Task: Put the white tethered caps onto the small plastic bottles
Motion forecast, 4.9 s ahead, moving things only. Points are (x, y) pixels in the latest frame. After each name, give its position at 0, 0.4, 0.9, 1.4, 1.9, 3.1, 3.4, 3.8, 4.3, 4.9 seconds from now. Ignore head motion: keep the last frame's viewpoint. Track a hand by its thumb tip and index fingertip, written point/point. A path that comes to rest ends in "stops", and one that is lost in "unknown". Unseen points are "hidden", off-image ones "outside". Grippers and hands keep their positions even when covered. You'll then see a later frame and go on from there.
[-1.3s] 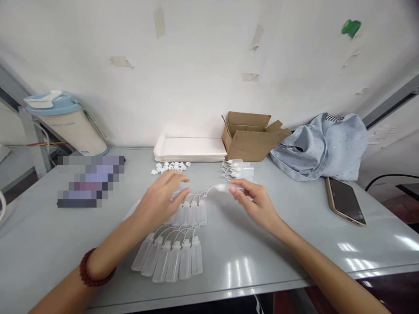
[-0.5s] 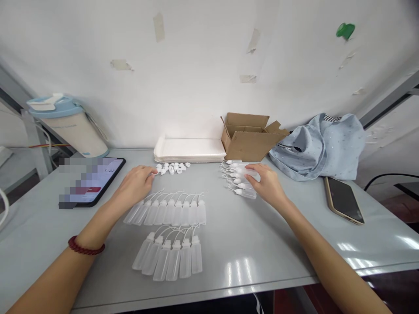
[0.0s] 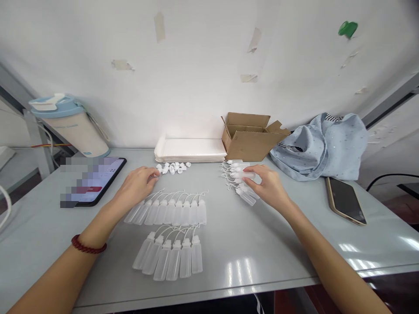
small translucent plastic bottle: (251, 177) (246, 182) stops
small translucent plastic bottle: (196, 256) (196, 256) (196, 256) (197, 257) (212, 266) (215, 216) (218, 215) (217, 214) (216, 215) (220, 216)
small white nozzle cap: (159, 173) (161, 175) (162, 178) (166, 184) (185, 188) (205, 210) (206, 211) stops
left hand: (157, 177)/(159, 177) (159, 178)/(159, 179) (162, 179)/(167, 176) (170, 185)/(166, 188) (191, 190)/(183, 191) (209, 210)/(210, 212) (208, 211)/(209, 214) (207, 213)/(212, 215) (208, 215)/(209, 226) (211, 216)/(210, 229)
right hand: (245, 177)/(242, 173) (240, 182)/(237, 180) (216, 224)/(213, 227) (201, 267)/(194, 257) (203, 268)/(213, 270) (225, 228)/(211, 237) (225, 222)/(207, 231) (219, 221)/(215, 237) (217, 221)/(211, 237) (220, 220)/(217, 226)

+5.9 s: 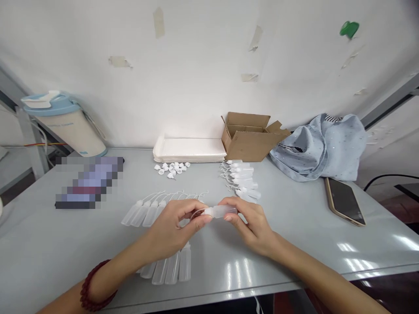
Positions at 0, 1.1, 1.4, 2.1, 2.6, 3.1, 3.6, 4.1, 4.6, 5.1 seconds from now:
small translucent plastic bottle: (223, 211) (219, 213) (218, 211) (248, 176) (247, 179) (246, 184) stops
small translucent plastic bottle: (202, 213) (202, 213) (202, 213) (202, 213) (202, 213) (202, 213) (208, 210) (218, 203) (210, 213) (212, 215)
small white nozzle cap: (208, 211) (208, 217) (207, 215) (237, 175) (236, 177) hidden hidden hidden hidden hidden
small white nozzle cap: (171, 175) (171, 175) (171, 175) (173, 174) (173, 174) (174, 181) (172, 187) (191, 194) (201, 202) (203, 204)
left hand: (209, 214)/(206, 224) (210, 221)/(206, 232) (210, 219)/(209, 221) (167, 181)/(174, 181) (168, 179)/(176, 181) (172, 182)/(175, 186) (173, 189)/(174, 187) (197, 196)/(191, 193) (204, 201)/(202, 198) (205, 204)/(203, 199)
right hand: (226, 213)/(219, 212) (225, 210)/(217, 212) (222, 205)/(218, 214) (248, 176)/(242, 172) (248, 180)/(241, 176) (221, 218)/(203, 214) (210, 225)/(203, 223) (214, 212)/(215, 212) (213, 225)/(216, 221) (212, 223)/(205, 212)

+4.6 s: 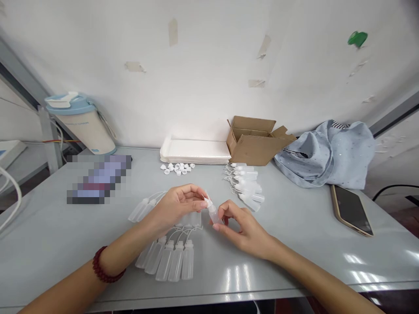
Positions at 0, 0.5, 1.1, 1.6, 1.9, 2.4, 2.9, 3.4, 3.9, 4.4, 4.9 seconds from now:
small translucent plastic bottle: (213, 214) (216, 216) (218, 219) (218, 221) (219, 224) (217, 212) (219, 211) (222, 207) (220, 211) stops
small white nozzle cap: (207, 201) (208, 204) (209, 207) (208, 210) (210, 215) (206, 208) (208, 210) (210, 207) (209, 213) (210, 216) (209, 217)
left hand: (208, 202)/(206, 198) (209, 204)/(207, 200) (209, 209)/(210, 205) (211, 213)/(215, 215) (214, 215)/(209, 221) (212, 209)/(206, 216) (211, 213)/(212, 215) (213, 204)/(209, 227) (214, 215)/(205, 231) (212, 214)/(205, 229) (216, 219)/(203, 233)
right hand: (216, 225)/(220, 223) (216, 224)/(209, 213) (220, 215)/(219, 211) (222, 218)/(223, 216) (221, 219)/(223, 219) (217, 215)/(216, 211) (222, 206)/(228, 224) (223, 209)/(215, 205) (226, 208)/(219, 214) stops

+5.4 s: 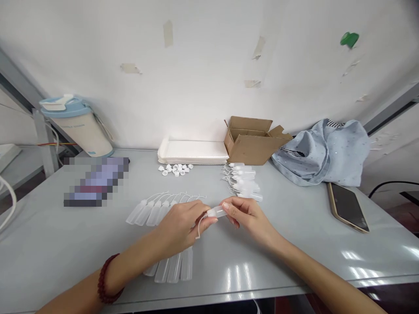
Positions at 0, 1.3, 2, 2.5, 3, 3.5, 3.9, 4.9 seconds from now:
small translucent plastic bottle: (219, 211) (256, 177) (247, 179) (247, 179) (247, 179) (247, 179) (247, 179) hidden
small translucent plastic bottle: (187, 264) (187, 264) (187, 264) (192, 257) (205, 245) (217, 216) (215, 215) (214, 209)
small white nozzle cap: (209, 214) (244, 175) hidden hidden hidden hidden hidden hidden
small white nozzle cap: hidden (177, 176) (178, 181) (187, 189) (190, 190) (194, 196) (202, 204) (203, 203)
left hand: (213, 217)/(208, 222) (178, 181)/(181, 180) (181, 182)/(182, 181) (189, 189)/(190, 189) (193, 191)/(193, 191) (199, 198)/(198, 198) (204, 205)/(206, 203) (204, 203)/(207, 202)
right hand: (223, 202)/(224, 217) (254, 174)/(251, 171) (205, 263)/(193, 253) (192, 300)/(185, 267) (198, 264)/(206, 260) (217, 225)/(216, 228) (221, 224)/(215, 224) (224, 207)/(219, 209)

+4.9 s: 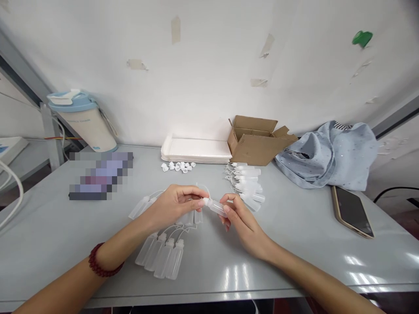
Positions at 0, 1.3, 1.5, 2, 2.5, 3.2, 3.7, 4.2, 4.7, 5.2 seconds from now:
small translucent plastic bottle: (217, 208) (219, 209) (220, 208) (219, 209) (224, 210) (222, 211) (221, 212) (220, 212) (225, 215) (222, 216)
small white nozzle cap: (206, 201) (206, 207) (207, 206) (207, 206) (211, 210) (212, 212) (211, 212) (210, 214) (214, 214) (213, 217)
left hand: (207, 201)/(210, 201) (208, 209)/(210, 209) (209, 208)/(212, 206) (211, 205)/(206, 217) (212, 210)/(211, 217) (212, 214)/(214, 216) (214, 213)/(199, 234) (214, 218)/(210, 224) (215, 212)/(204, 235) (215, 220)/(206, 232)
right hand: (226, 206)/(221, 208) (224, 201)/(219, 205) (224, 199)/(221, 204) (218, 212)/(218, 208) (220, 211)/(218, 211) (225, 202)/(223, 216) (224, 208)/(217, 214) (225, 203)/(225, 219) (223, 217)/(218, 215) (223, 211)/(221, 226)

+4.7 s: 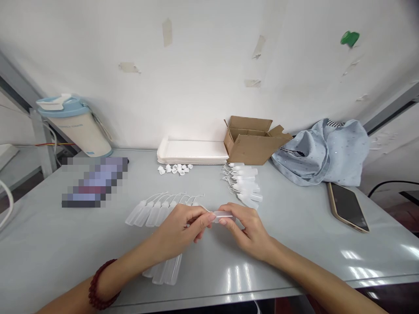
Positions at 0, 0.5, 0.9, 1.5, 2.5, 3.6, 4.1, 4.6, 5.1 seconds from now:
small translucent plastic bottle: (223, 216) (220, 218) (221, 215) (219, 220) (253, 177) (250, 180) stops
small translucent plastic bottle: (172, 269) (172, 269) (172, 269) (172, 269) (172, 269) (174, 265) (188, 262) (204, 249) (219, 221)
small white nozzle cap: (211, 216) (211, 219) (208, 215) (209, 220) (242, 175) hidden hidden hidden hidden
small white nozzle cap: hidden hidden hidden hidden (167, 172) (193, 195) (195, 197) stops
left hand: (212, 213)/(202, 237) (213, 222)/(204, 234) (212, 216)/(204, 229) (213, 222)/(197, 237) (166, 177)/(169, 177) (198, 194)/(195, 185) (200, 195)/(198, 189) stops
right hand: (221, 218)/(216, 216) (221, 212)/(219, 227) (218, 215)/(212, 220) (219, 212)/(223, 230) (251, 177)/(247, 173) (188, 288)/(176, 269) (181, 301)/(184, 271) (196, 264)/(208, 269) (213, 224)/(219, 234)

